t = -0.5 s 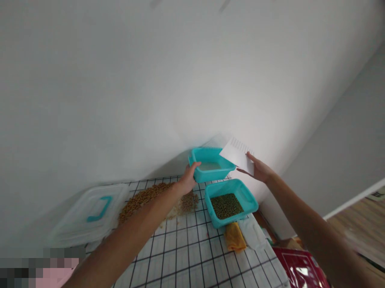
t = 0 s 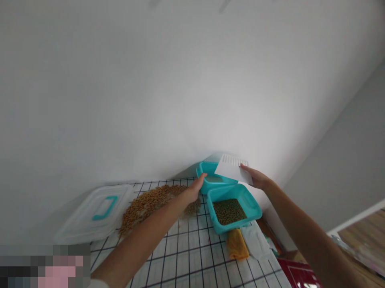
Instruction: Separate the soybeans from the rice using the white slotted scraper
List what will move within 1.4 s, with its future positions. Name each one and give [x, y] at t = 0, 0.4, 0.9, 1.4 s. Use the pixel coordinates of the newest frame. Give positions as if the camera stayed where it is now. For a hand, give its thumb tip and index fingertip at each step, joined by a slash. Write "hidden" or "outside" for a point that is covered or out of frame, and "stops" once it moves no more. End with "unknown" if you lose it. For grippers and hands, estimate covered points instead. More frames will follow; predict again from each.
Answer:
white slotted scraper: [233, 167] [235, 167] [215, 180] outside
right hand: [240, 165]/[235, 167] [242, 165]/[239, 167] [227, 188]/[225, 179] outside/[258, 272]

